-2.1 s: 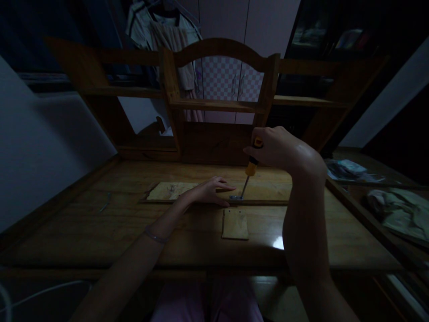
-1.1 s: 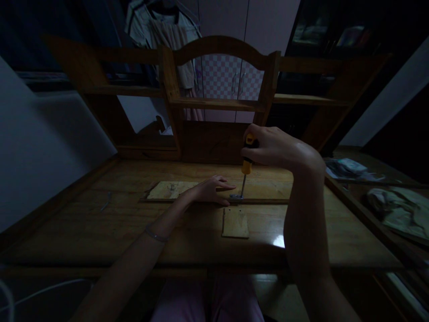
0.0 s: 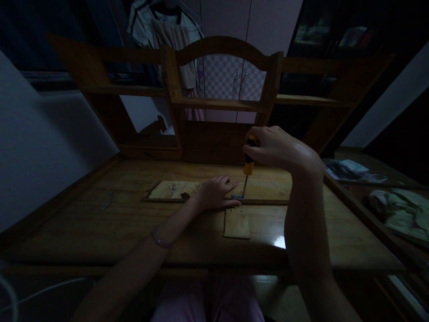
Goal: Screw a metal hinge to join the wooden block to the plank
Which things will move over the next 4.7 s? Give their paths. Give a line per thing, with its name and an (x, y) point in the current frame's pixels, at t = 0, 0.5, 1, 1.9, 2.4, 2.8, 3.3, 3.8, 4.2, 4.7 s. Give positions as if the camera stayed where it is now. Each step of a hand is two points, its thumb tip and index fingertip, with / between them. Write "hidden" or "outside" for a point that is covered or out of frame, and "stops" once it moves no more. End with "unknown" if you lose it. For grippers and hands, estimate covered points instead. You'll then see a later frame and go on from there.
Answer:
right hand: (246, 146)/(250, 146) (246, 147)/(251, 146) (251, 146)/(251, 144) (258, 141)/(257, 142) (260, 141)/(253, 142) (262, 141)/(255, 139) (262, 141)/(257, 140) (261, 141)/(258, 137) (257, 141)/(260, 140) (256, 140)/(255, 138)

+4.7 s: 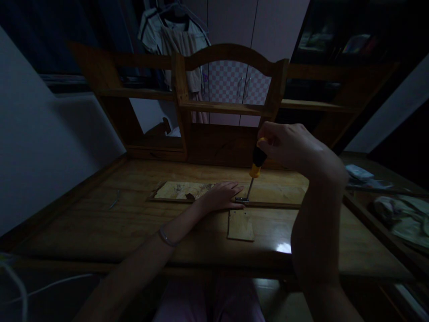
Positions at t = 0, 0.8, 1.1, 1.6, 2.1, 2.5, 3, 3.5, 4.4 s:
right hand: (262, 143)/(262, 141) (263, 146)/(259, 143) (260, 146)/(260, 142) (260, 144)/(262, 145) (263, 148)/(261, 142) (261, 146)/(263, 144) (256, 148)/(262, 147) (259, 150)/(256, 148) (257, 149)/(256, 141)

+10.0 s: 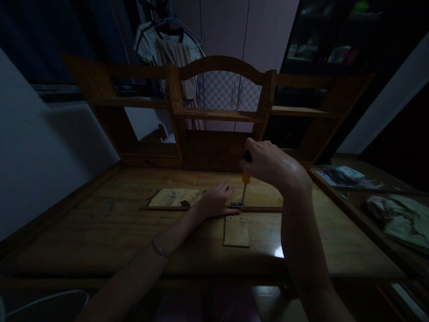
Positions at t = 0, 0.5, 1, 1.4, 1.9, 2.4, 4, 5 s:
yellow and black screwdriver: (246, 177) (245, 177) (245, 177) (246, 177) (246, 178) (247, 177) hidden (299, 229)
left hand: (241, 215)/(234, 193) (241, 214)/(234, 194) (241, 214)/(234, 194) (241, 215)/(235, 194) (241, 214)/(235, 193) (240, 214)/(234, 192) (229, 219)/(233, 198) (232, 214)/(232, 202)

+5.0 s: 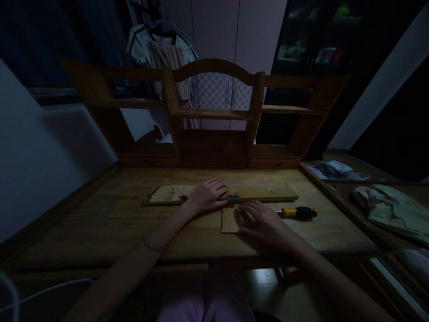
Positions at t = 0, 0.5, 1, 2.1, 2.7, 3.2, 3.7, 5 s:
small square wooden block: (232, 221) (234, 221) (235, 213) stops
left hand: (228, 201)/(228, 191) (231, 199)/(231, 191) (229, 205)/(231, 193) (222, 214)/(228, 189) stops
right hand: (242, 231)/(239, 209) (247, 233)/(243, 203) (242, 225)/(240, 199) (238, 223)/(235, 198) (239, 223)/(237, 197) (239, 223)/(236, 200) (240, 224)/(236, 200) (243, 241)/(240, 214)

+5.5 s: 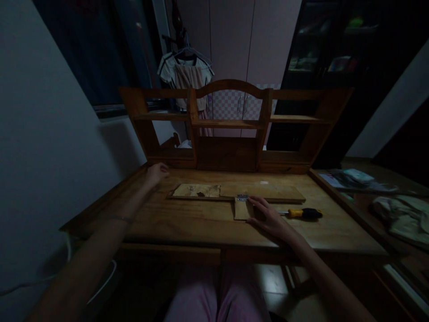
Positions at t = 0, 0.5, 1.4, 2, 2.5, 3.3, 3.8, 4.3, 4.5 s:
yellow and black screwdriver: (296, 214) (296, 214) (296, 214) (296, 214) (296, 214) (296, 214) (297, 212) (256, 166) (252, 174)
small square wooden block: (243, 210) (242, 201) stops
small metal screw: (168, 172) (235, 183) (242, 192) (239, 195) stops
left hand: (172, 172)/(171, 169) (235, 182)/(237, 181) (238, 193)/(244, 191) (239, 188)/(238, 189) (240, 190)/(239, 191) (240, 194)/(238, 192) (237, 201)/(235, 188) (238, 203)/(239, 189) (237, 201)/(239, 189)
right hand: (251, 220)/(249, 199) (247, 211)/(246, 191) (247, 211)/(246, 191) (248, 211)/(246, 191) (248, 212)/(247, 191) (293, 211)/(292, 195) (308, 209)/(303, 200) (254, 150)/(257, 145) (245, 154)/(248, 150)

